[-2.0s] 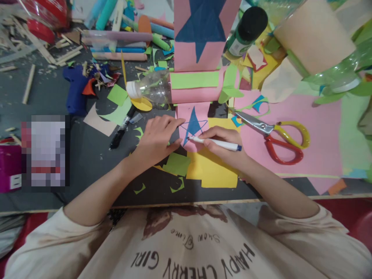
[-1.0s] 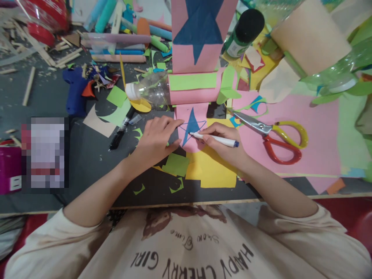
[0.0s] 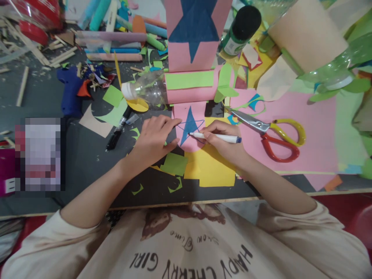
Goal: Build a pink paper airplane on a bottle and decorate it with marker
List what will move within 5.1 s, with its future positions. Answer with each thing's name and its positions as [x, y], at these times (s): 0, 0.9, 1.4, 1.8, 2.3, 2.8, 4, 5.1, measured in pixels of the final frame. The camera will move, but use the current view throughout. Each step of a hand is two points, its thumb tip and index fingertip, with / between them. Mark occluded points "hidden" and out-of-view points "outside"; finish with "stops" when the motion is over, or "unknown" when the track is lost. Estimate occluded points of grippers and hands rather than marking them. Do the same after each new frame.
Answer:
white marker with blue end: [216, 137] [216, 138] [226, 128] [232, 119] [223, 123] [223, 124] [226, 129] [227, 128]
right hand: [198, 133]/[201, 140] [198, 135]/[201, 143] [210, 123]/[211, 131] [207, 116]/[209, 119] [200, 123]/[202, 122] [201, 124]/[202, 125] [205, 128]/[208, 129] [207, 125]/[209, 127]

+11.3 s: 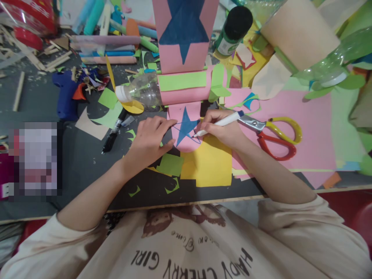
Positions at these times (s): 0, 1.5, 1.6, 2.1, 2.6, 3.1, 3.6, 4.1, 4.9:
right hand: [194, 127]/[204, 132] [195, 123]/[207, 129] [194, 120]/[207, 128] [195, 129]/[207, 134] [196, 122]/[206, 129] [200, 130]/[208, 134] [200, 129]/[209, 133] [198, 121]/[205, 128] [200, 132]/[211, 135]

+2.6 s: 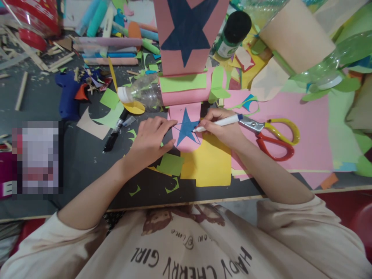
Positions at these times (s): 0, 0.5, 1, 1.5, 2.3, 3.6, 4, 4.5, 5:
right hand: [196, 123]/[206, 129] [200, 130]/[208, 135] [200, 129]/[209, 134] [198, 122]/[205, 128] [200, 132]/[211, 136] [201, 129]/[210, 134] [202, 123]/[210, 128] [198, 124]/[207, 129] [202, 131]/[211, 135]

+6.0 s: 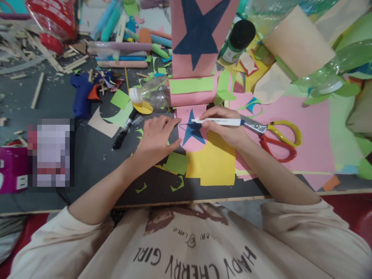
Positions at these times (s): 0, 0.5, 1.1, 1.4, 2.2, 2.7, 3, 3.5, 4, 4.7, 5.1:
white marker with blue end: [218, 122] [203, 129] [203, 128] [205, 127] [204, 128] [204, 127] [206, 128] [207, 127] stops
right hand: [197, 121]/[200, 122] [190, 130]/[189, 130] [190, 129]/[188, 129] [191, 128]/[191, 129] [191, 129]/[189, 130] [192, 128]/[191, 131] [192, 128]/[192, 130] [192, 128]/[194, 131] [192, 128]/[196, 130] [193, 126]/[198, 130] [194, 126]/[199, 129]

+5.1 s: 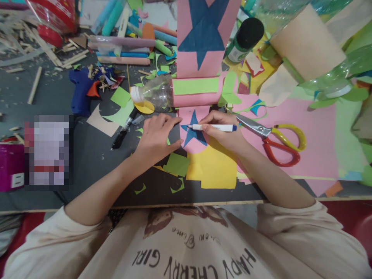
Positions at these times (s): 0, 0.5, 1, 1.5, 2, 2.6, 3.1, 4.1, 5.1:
white marker with blue end: [213, 127] [214, 126] [215, 126] [215, 126] [236, 124] [242, 66] [245, 120] [206, 174] [220, 111]
pink paper and plastic bottle airplane with blue stars: [195, 91] [195, 91] [195, 91] [195, 91] [195, 91] [194, 83] [191, 96] [188, 101] [189, 110]
left hand: [179, 138]/[180, 121] [178, 137]/[180, 122] [178, 138]/[179, 122] [178, 137]/[179, 121] [178, 136]/[180, 121] [168, 122]/[175, 115] [182, 138]/[184, 137] [169, 120]/[162, 96] [169, 125]/[161, 94]
right hand: [196, 127]/[201, 130] [198, 124]/[202, 128] [200, 124]/[204, 129] [200, 125]/[203, 129] [232, 117]/[220, 115] [211, 91]/[227, 70] [218, 124]/[230, 112] [190, 182]/[185, 176] [188, 110]/[193, 110]

